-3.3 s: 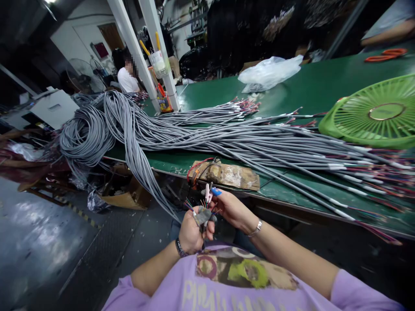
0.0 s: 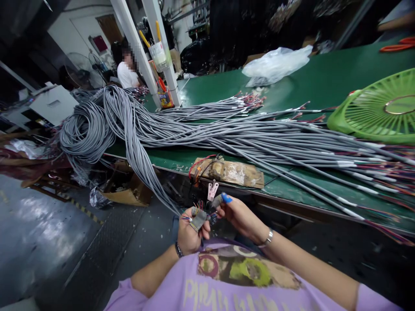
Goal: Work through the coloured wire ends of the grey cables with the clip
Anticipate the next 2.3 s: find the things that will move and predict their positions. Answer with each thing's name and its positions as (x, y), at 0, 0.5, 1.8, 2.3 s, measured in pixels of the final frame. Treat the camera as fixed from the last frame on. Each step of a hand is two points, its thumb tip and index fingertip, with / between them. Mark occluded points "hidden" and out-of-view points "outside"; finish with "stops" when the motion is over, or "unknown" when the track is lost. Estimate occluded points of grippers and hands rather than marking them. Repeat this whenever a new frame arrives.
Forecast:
left hand: (204, 211)/(205, 218) (210, 207)/(211, 213) (210, 206)/(210, 213) (207, 210)/(206, 217)
right hand: (221, 195)/(217, 206) (215, 185)/(207, 190) stops

